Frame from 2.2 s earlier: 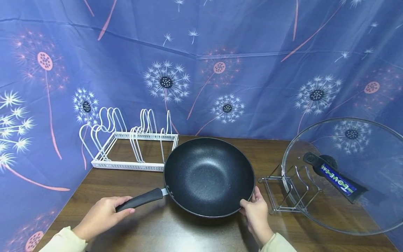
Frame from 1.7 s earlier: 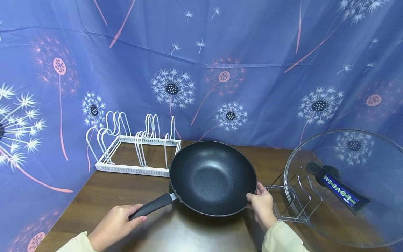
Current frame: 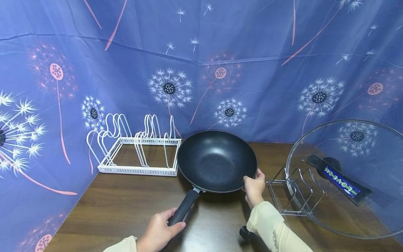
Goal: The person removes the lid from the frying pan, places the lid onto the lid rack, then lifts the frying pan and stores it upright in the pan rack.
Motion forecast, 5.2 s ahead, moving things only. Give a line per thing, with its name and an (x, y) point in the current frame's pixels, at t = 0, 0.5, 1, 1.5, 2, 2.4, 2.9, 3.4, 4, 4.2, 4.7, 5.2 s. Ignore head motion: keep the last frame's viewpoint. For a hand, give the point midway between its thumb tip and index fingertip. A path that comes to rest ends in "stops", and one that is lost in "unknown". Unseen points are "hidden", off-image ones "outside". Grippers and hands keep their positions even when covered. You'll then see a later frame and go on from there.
black frying pan: (217, 162) (216, 162) (216, 162) (215, 162) (213, 161) (213, 161) (213, 160) (214, 160) (212, 150) (212, 149) (214, 138) (219, 128)
left hand: (187, 220) (190, 223) (190, 232) (192, 236) (193, 244) (195, 244) (198, 236) (202, 242) (211, 240) (216, 235) (224, 230) (223, 226)
right hand: (257, 176) (253, 184) (214, 200) (190, 197) (191, 196) (189, 199) (190, 195) (192, 199) (196, 193) (198, 193) (203, 190) (204, 188)

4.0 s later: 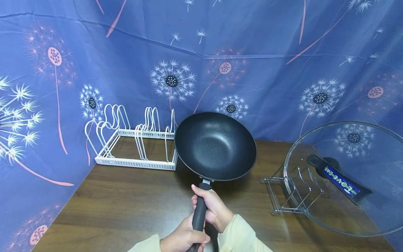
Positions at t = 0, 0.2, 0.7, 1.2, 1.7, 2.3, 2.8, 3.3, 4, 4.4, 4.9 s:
black frying pan: (215, 147) (216, 145) (217, 135) (223, 125) (223, 116) (228, 99) (229, 100) (228, 86) (228, 73) (226, 69) (221, 70)
left hand: (212, 235) (217, 231) (225, 227) (223, 222) (223, 211) (224, 193) (230, 193) (226, 186) (217, 178) (217, 177) (213, 179)
right hand: (198, 189) (199, 189) (205, 186) (206, 184) (206, 180) (213, 164) (219, 163) (217, 159) (216, 152) (214, 150) (208, 152)

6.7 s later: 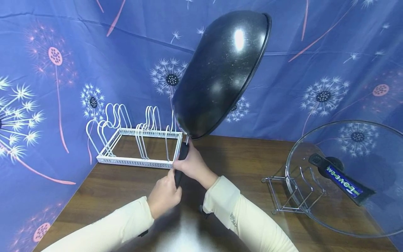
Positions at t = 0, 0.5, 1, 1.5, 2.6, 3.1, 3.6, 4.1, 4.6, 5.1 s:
black frying pan: (219, 77) (201, 75) (189, 77) (179, 78) (172, 86) (174, 87) (173, 91) (172, 89) (173, 90) (167, 91)
left hand: (179, 182) (168, 181) (155, 187) (150, 192) (154, 195) (153, 193) (155, 194) (158, 192) stops
right hand: (180, 152) (168, 154) (153, 157) (147, 162) (152, 166) (153, 165) (155, 166) stops

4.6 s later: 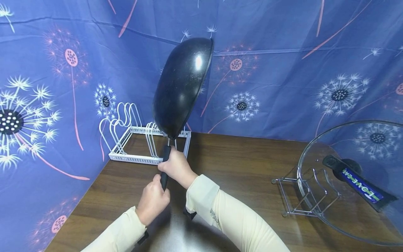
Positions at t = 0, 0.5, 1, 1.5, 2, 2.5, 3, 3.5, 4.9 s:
black frying pan: (182, 89) (176, 90) (175, 91) (178, 92) (181, 93) (180, 98) (180, 98) (182, 104) (175, 106)
left hand: (166, 189) (167, 190) (167, 191) (168, 191) (169, 192) (168, 197) (168, 196) (167, 199) (172, 201)
right hand: (166, 162) (166, 164) (166, 166) (167, 165) (168, 167) (167, 171) (167, 170) (167, 174) (169, 176)

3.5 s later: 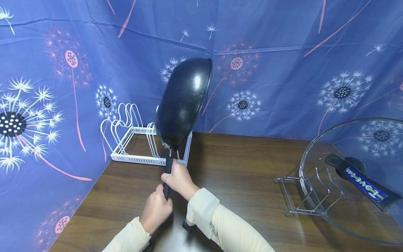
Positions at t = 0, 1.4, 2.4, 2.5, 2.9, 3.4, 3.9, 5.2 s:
black frying pan: (183, 104) (176, 106) (176, 108) (177, 108) (177, 111) (177, 114) (178, 115) (176, 121)
left hand: (169, 198) (174, 200) (176, 201) (177, 201) (177, 201) (177, 203) (177, 203) (178, 208)
right hand: (169, 174) (171, 176) (173, 177) (173, 177) (173, 178) (174, 180) (174, 179) (174, 184)

